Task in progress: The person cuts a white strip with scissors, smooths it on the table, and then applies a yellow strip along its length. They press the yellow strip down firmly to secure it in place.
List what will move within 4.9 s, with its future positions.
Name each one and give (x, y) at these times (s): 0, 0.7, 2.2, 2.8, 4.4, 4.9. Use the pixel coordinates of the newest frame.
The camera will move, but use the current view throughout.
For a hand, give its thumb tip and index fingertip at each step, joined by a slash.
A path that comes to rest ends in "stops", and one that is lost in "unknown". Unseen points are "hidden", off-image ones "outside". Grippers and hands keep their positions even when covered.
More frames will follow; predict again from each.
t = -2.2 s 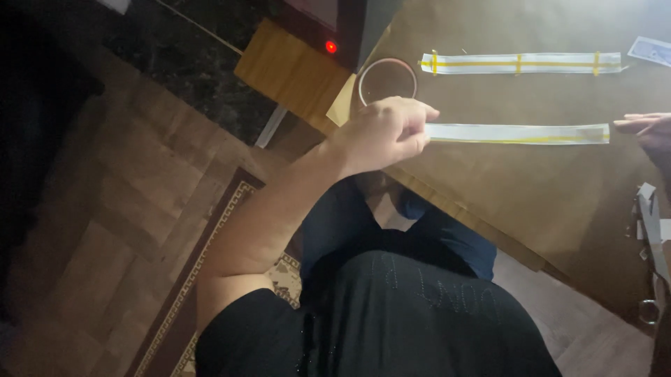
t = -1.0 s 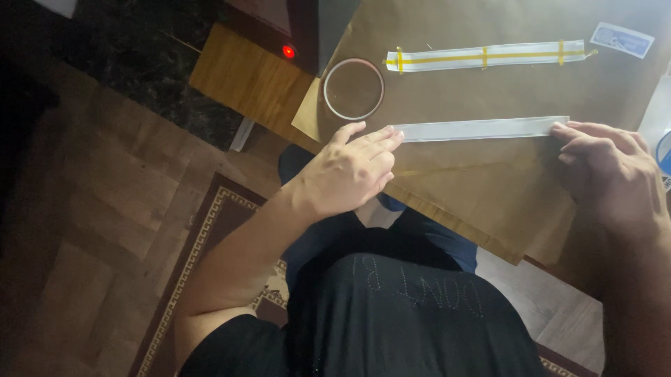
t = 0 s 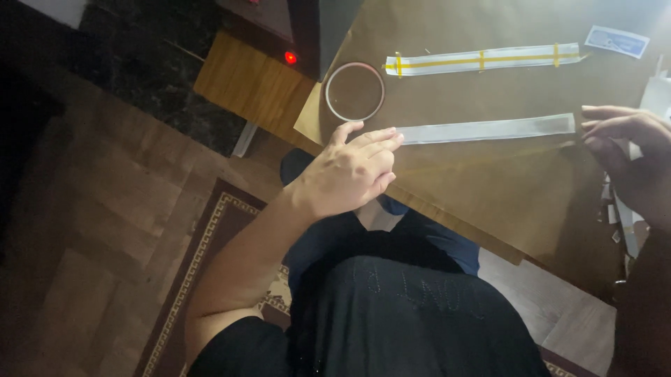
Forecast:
white strip: (485, 131) (482, 130) (478, 132) (478, 129) (464, 130) (472, 129)
long yellow tape strip: (488, 157) (481, 126) (478, 132) (478, 132) (464, 130) (472, 129)
left hand: (390, 171)/(383, 173) (387, 131)/(373, 141) (393, 138)/(375, 140) (387, 137)/(376, 142) (384, 139)/(358, 157) (383, 132)/(353, 123)
right hand: (589, 136)/(589, 139) (569, 114)/(575, 122) (559, 116)/(565, 120) (556, 132)/(575, 124) unknown

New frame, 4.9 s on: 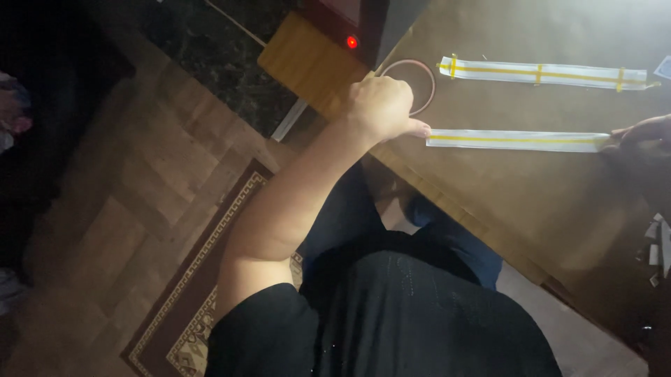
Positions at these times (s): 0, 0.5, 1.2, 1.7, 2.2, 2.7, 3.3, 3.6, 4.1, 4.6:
left hand: (428, 130)/(400, 117) (498, 258)/(524, 199) (543, 243)/(557, 171) (541, 241)/(554, 171) (540, 240)/(554, 170) (540, 238)/(554, 170) (535, 237)/(552, 169) (535, 239)/(553, 170) (539, 230)/(553, 171) (539, 224)/(554, 170)

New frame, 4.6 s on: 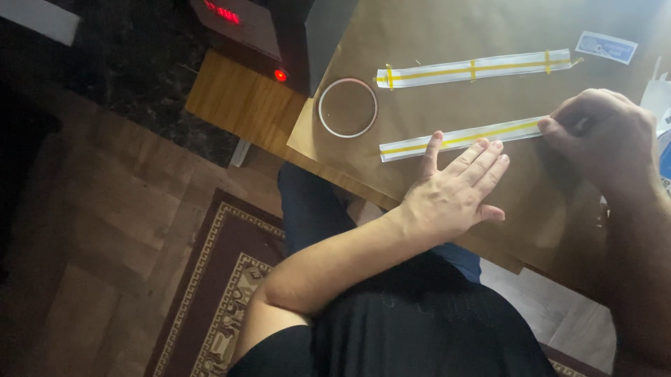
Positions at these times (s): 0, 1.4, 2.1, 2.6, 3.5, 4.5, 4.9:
left hand: (504, 214)/(506, 158) (498, 208)/(507, 159) (495, 204)/(509, 159) (494, 204)/(509, 160) (493, 206)/(504, 161) (495, 207)/(506, 160) (497, 211)/(505, 161)
right hand: (544, 120)/(559, 124) (555, 110)/(566, 119) (543, 123)/(555, 125) (541, 123)/(554, 127) (502, 184)/(488, 134) (538, 169)/(553, 130) (532, 161)/(543, 122)

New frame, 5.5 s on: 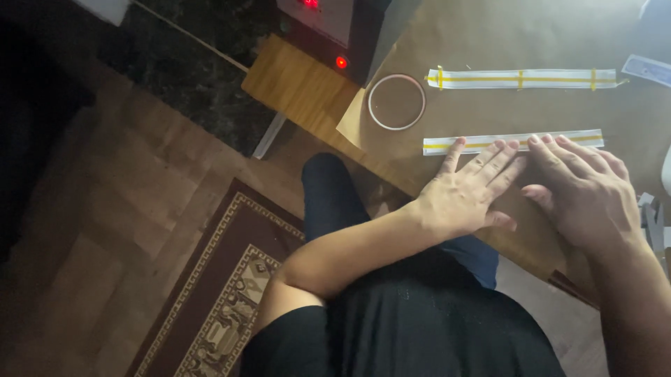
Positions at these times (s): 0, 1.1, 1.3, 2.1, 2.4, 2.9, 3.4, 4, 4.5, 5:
metal scissors: (654, 230) (654, 230) (654, 230) (654, 230) (654, 230) (654, 230) (654, 230) (654, 230) (636, 263) (623, 280)
left hand: (514, 224)/(522, 161) (463, 228)/(464, 156) (467, 226)/(467, 156) (487, 233)/(496, 179) (488, 235)/(497, 182) (508, 242)/(519, 200) (555, 228)/(577, 198) outside (658, 102)/outside (665, 142)/(667, 142)
right hand: (528, 189)/(533, 146) (508, 184)/(539, 142) (506, 183)/(541, 144) outside outside outside outside outside (639, 317)/(649, 306) (620, 334)/(652, 312)

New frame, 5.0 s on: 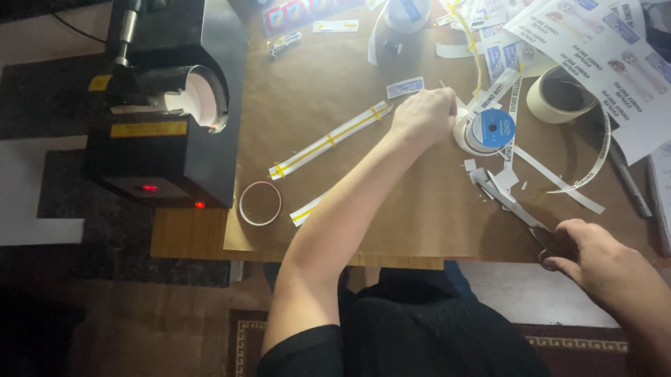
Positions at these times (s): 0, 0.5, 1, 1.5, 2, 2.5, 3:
metal scissors: (527, 219) (545, 230) (522, 180) (473, 164) (459, 155) (465, 158) (483, 173)
paper scrap with yellow tape: (473, 46) (473, 47) (462, 36) (460, 50) (461, 55) (464, 57) (454, 59)
left hand: (446, 120)/(451, 117) (461, 130)/(447, 111) (445, 125)/(449, 128) (431, 126)/(426, 103) (426, 126)/(414, 85) (425, 129)/(408, 74) (422, 136)/(415, 80)
right hand: (548, 267)/(558, 234) (571, 263)/(574, 243) (530, 221)/(522, 229) (480, 190)/(480, 203) (462, 180)/(469, 190) (466, 187)/(480, 190) (488, 220)/(500, 202)

